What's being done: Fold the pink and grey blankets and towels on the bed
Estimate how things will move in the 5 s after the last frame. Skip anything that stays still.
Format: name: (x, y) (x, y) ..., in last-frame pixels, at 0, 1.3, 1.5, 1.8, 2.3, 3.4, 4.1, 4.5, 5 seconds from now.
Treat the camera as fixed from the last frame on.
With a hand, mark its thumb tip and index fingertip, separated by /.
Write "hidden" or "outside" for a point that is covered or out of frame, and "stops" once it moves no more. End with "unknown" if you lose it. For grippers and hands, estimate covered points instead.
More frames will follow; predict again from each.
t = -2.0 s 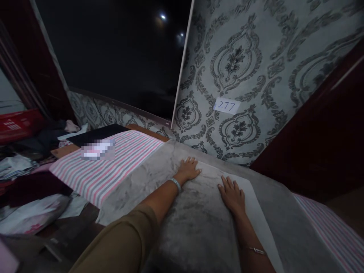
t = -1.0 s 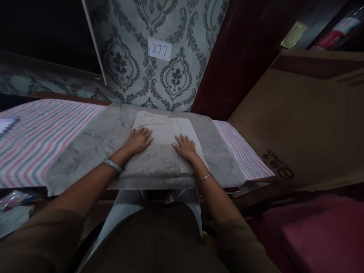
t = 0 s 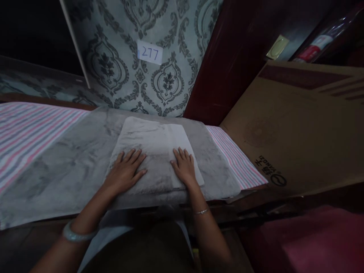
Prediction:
left hand: (144, 170)/(145, 155) (141, 171)/(145, 154) (141, 171)/(145, 154) (141, 172)/(145, 154) (139, 171)/(143, 156) (156, 130)/(153, 125) (146, 127)/(142, 123) (143, 126)/(138, 122) (144, 126)/(138, 122)
right hand: (172, 161)/(173, 150) (170, 132)/(172, 128) (170, 133)/(172, 128) (170, 133)/(172, 128) (170, 133)/(172, 128) (170, 132)/(170, 128) (163, 131)/(165, 127) stops

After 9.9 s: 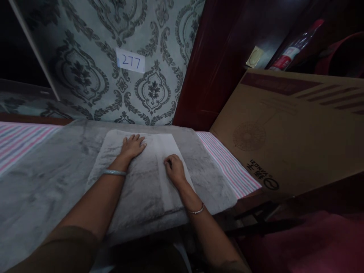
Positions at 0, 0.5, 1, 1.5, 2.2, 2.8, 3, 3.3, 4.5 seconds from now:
left hand: (145, 144)/(144, 138) (145, 144)/(143, 138) (145, 144)/(144, 138) (145, 144)/(144, 138) (145, 144)/(144, 138) (146, 150)/(144, 142) (145, 151)/(142, 142) (130, 154)/(126, 145) (133, 214)/(131, 187)
right hand: (167, 163)/(164, 164) (167, 162)/(166, 163) (167, 162)/(166, 163) (170, 159)/(169, 160) (167, 163)/(167, 153) (158, 146)/(159, 139) (159, 147)/(160, 140) (159, 147)/(160, 141) (163, 170)/(163, 160)

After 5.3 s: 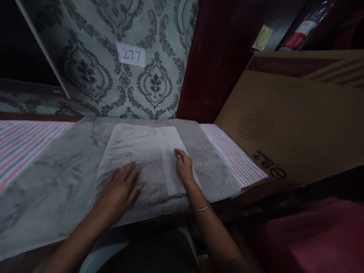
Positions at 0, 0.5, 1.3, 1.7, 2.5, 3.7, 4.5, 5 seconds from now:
left hand: (139, 185)/(139, 169) (157, 177)/(154, 161) (148, 157)/(154, 153) (156, 145)/(155, 137) (139, 157)/(139, 146) (107, 184)/(118, 174) (90, 210)/(109, 194) (97, 201)/(108, 187)
right hand: (179, 156)/(173, 150) (179, 160)/(172, 153) (172, 137)/(170, 129) (165, 141)/(163, 136) (165, 141)/(163, 135) (188, 180)/(185, 169) (204, 187)/(192, 171) (194, 195)/(191, 177)

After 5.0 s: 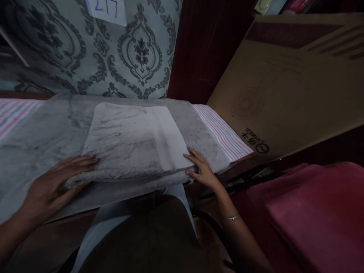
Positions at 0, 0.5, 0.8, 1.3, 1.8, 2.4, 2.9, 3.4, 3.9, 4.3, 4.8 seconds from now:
left hand: (85, 182)/(95, 168) (89, 164)/(86, 163) (87, 175)/(91, 164) (84, 192)/(94, 181) (105, 190)/(107, 179) (140, 175)/(137, 174) (136, 166)/(135, 171) (136, 166)/(134, 171) (137, 167)/(135, 171) (136, 171)/(136, 173) (134, 186)/(143, 170)
right hand: (186, 171)/(183, 155) (187, 167)/(180, 152) (189, 167)/(180, 156) (188, 168)/(179, 156) (186, 158)/(179, 154) (155, 177)/(150, 168) (157, 174)/(149, 170) (150, 180)/(145, 185) (157, 181)/(152, 180) (159, 175)/(153, 167) (159, 176)/(152, 170)

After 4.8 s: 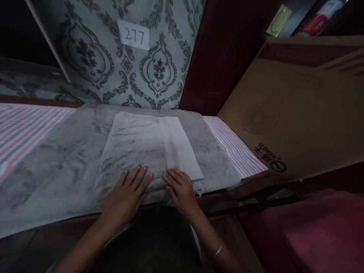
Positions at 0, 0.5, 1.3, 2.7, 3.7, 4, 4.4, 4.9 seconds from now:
left hand: (143, 192)/(153, 178) (161, 176)/(161, 159) (145, 161)/(143, 145) (131, 125)/(125, 119) (145, 153)/(143, 140) stops
right hand: (168, 185)/(162, 178) (167, 154)/(169, 142) (167, 156)/(167, 144) (166, 157)/(166, 145) (152, 130)/(155, 123) (152, 125)/(156, 120) (153, 126)/(155, 121) (162, 181)/(162, 163)

